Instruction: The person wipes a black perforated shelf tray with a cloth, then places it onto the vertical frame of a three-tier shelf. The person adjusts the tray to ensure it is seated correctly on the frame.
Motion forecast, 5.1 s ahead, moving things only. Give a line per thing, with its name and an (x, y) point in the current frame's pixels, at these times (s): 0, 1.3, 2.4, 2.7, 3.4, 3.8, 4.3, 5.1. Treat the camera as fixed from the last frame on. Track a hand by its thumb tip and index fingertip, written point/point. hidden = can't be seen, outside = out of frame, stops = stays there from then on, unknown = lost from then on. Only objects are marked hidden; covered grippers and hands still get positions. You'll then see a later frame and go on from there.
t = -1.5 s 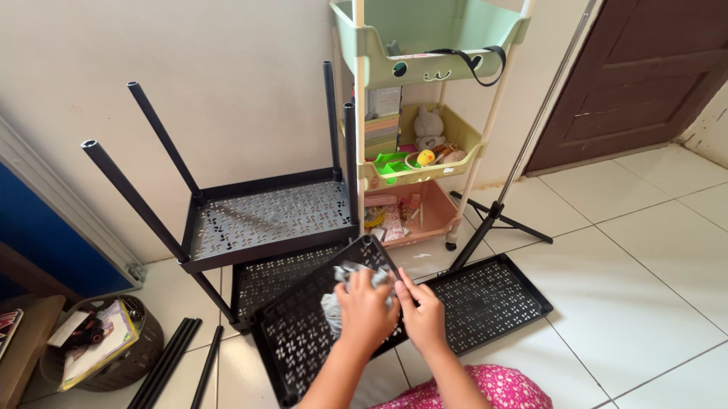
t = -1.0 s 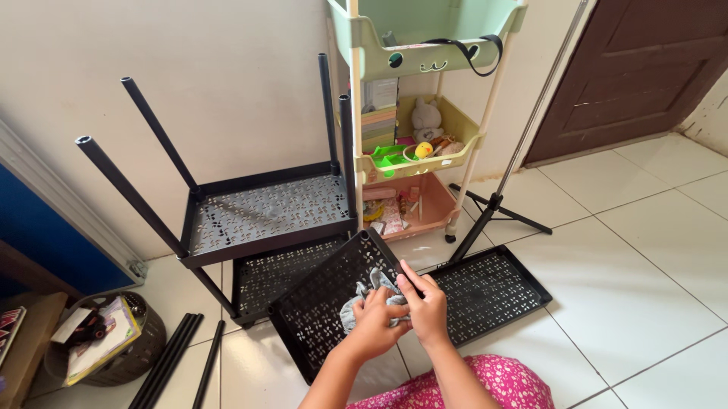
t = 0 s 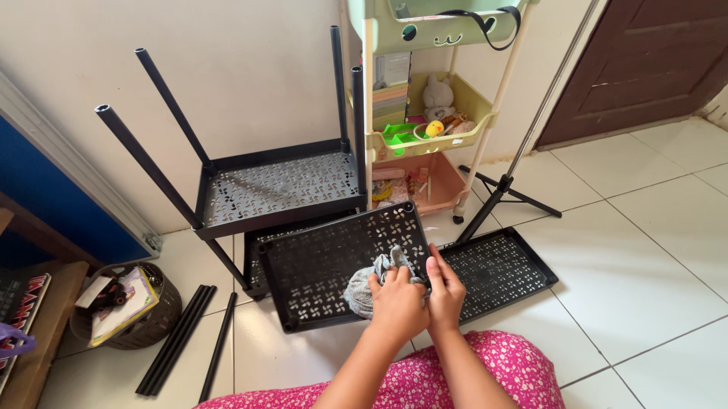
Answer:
black perforated shelf tray: (346, 267) (381, 251) (364, 265) stops
gray cleaning cloth: (375, 282) (321, 290) (357, 326) (359, 325) (331, 320) (337, 330) (386, 333) (372, 306)
left hand: (422, 303)/(419, 298) (364, 319)/(365, 306) (402, 329)/(400, 318) (402, 327)/(399, 317) (357, 304)/(351, 301) (366, 308)/(359, 305) (382, 299)/(377, 303) (350, 285)/(361, 289)
right hand: (432, 259)/(431, 246) (455, 246)/(457, 236) (395, 252)/(367, 228) (395, 250)/(361, 226) (397, 249)/(366, 223) (391, 243)/(361, 216) (389, 247)/(360, 220) (391, 254)/(363, 225)

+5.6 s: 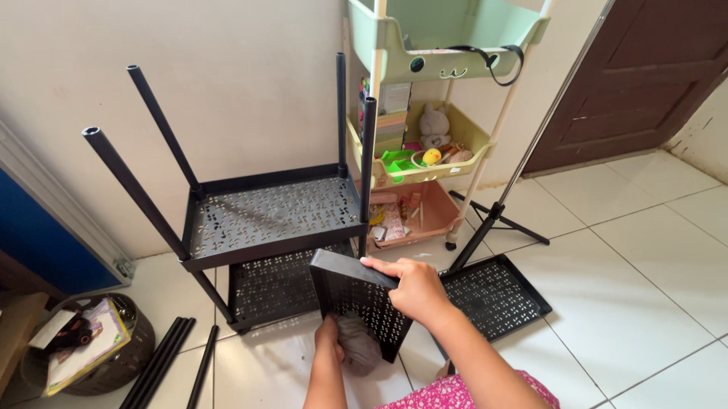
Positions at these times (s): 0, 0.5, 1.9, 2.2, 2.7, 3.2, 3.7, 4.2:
gray cleaning cloth: (357, 343) (357, 336) (331, 277) (361, 291) (364, 292) (381, 300) (398, 315) (400, 314)
left hand: (335, 309)/(343, 314) (338, 306)/(343, 307) (342, 275)/(333, 256) (348, 266)/(342, 256) (345, 270)/(346, 247) (368, 276)/(365, 249) (394, 296)/(400, 278) (415, 301)/(413, 292)
right hand: (398, 288)/(366, 257) (396, 289)/(365, 257) (395, 282)/(365, 250) (396, 281)/(367, 250) (375, 281)/(369, 253) (378, 263)/(373, 249) (380, 262)/(375, 245) (375, 269)/(379, 243)

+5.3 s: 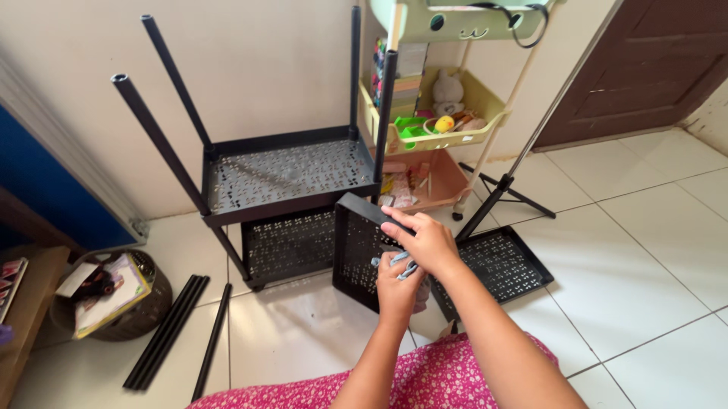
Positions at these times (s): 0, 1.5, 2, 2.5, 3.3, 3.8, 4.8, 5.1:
black perforated shelf tray: (369, 254) (380, 263) (385, 294) (365, 263) (350, 272) (356, 255) (368, 251) (356, 286)
gray cleaning cloth: (409, 277) (292, 235) (375, 262) (404, 273) (391, 307) (398, 284) (288, 267) (338, 236)
left hand: (426, 267)/(422, 259) (338, 226)/(337, 211) (350, 224)/(358, 217) (435, 287)/(443, 274) (459, 318)/(457, 308) (457, 314)/(461, 307) (284, 217)/(266, 212) (388, 223)/(385, 216)
right hand: (386, 230)/(387, 209) (385, 236)/(384, 214) (395, 257)/(400, 227) (448, 243)/(439, 245) (464, 256)/(445, 256) (464, 256)/(447, 254) (452, 256)/(460, 241) (410, 275)/(434, 235)

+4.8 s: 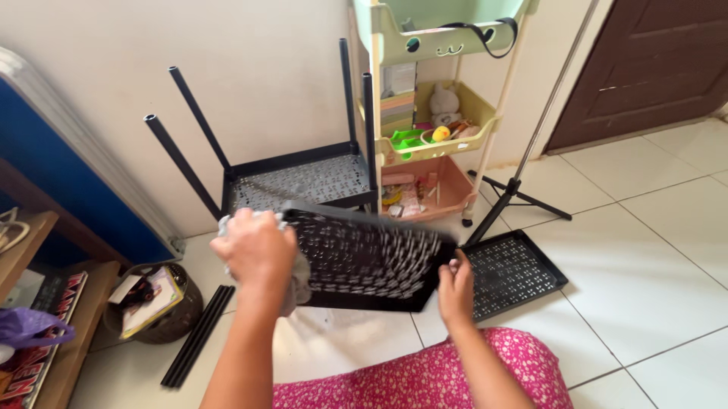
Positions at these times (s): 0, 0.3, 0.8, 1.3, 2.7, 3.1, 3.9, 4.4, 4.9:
black perforated shelf tray: (364, 259) (347, 289) (383, 275) (376, 278) (360, 274) (364, 267) (363, 266) (387, 277) (386, 279)
gray cleaning cloth: (290, 273) (331, 245) (394, 236) (403, 250) (402, 328) (391, 303) (394, 323) (351, 292) (349, 288)
left hand: (285, 229)/(271, 226) (375, 232)/(373, 226) (420, 249)/(416, 235) (421, 255)/(418, 239) (391, 281)/(402, 279) (401, 291)/(401, 271) (395, 291)/(398, 269) (345, 257)/(339, 241) (344, 256)/(338, 241)
right hand: (447, 264)/(457, 250) (402, 280)/(424, 243) (433, 250)/(431, 239) (429, 251)/(424, 240) (398, 290)/(403, 262) (403, 290)/(411, 247) (403, 286)/(410, 253) (422, 273)/(430, 244) (421, 274)/(422, 244)

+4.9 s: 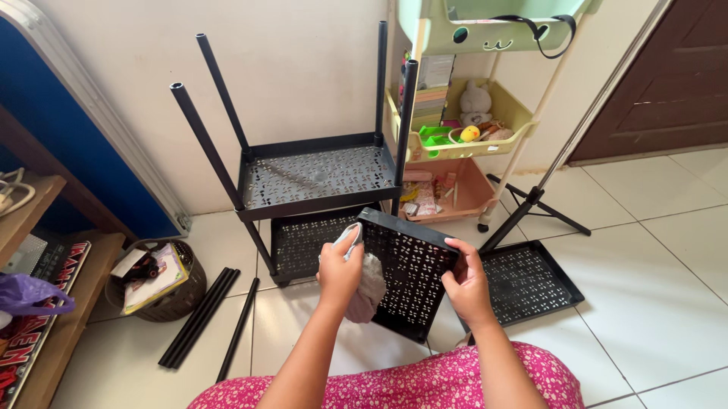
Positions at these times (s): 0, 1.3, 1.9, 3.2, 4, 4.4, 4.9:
black perforated shelf tray: (404, 275) (402, 276) (402, 282) (401, 292) (398, 289) (401, 284) (394, 280)
gray cleaning cloth: (363, 279) (388, 281) (342, 243) (384, 225) (360, 227) (364, 221) (355, 282)
left hand: (361, 246)/(355, 229) (358, 239)/(358, 222) (358, 244)/(358, 228) (413, 224)/(407, 217) (386, 221)/(375, 214) (354, 177)/(345, 179) (315, 136)/(289, 125)

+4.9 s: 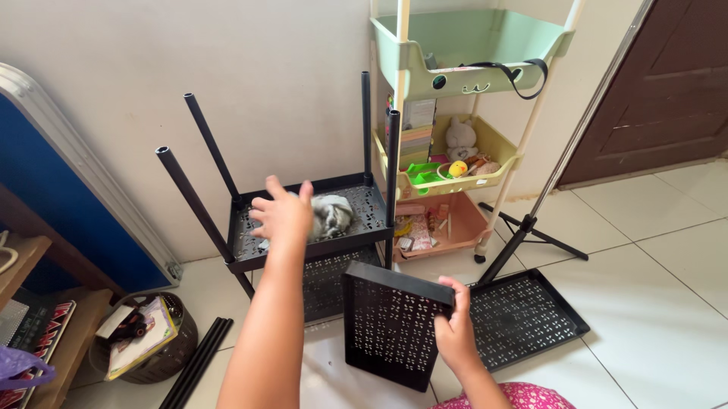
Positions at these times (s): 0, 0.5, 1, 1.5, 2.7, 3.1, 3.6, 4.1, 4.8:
black perforated shelf tray: (394, 326) (406, 322) (441, 295) (494, 313) (424, 168) (353, 126) (346, 152) (339, 153) (338, 156)
black tiered shelf frame with poles: (308, 223) (312, 225) (318, 245) (343, 285) (354, 289) stops
left hand: (309, 185)/(284, 175) (307, 251)/(336, 227) (323, 273)/(357, 247) (348, 320)/(374, 283) (263, 236)/(278, 202) (160, 153)/(144, 139) (176, 173)/(180, 162) (162, 180)/(191, 181) (152, 177)/(180, 182)
right hand: (439, 314)/(442, 282) (443, 303)/(452, 293) (508, 272)/(527, 267) (604, 249)/(634, 246) (583, 164)/(601, 163) (534, 151)/(533, 136) (501, 160)/(498, 128) (519, 170)/(501, 139) (474, 186)/(503, 140)

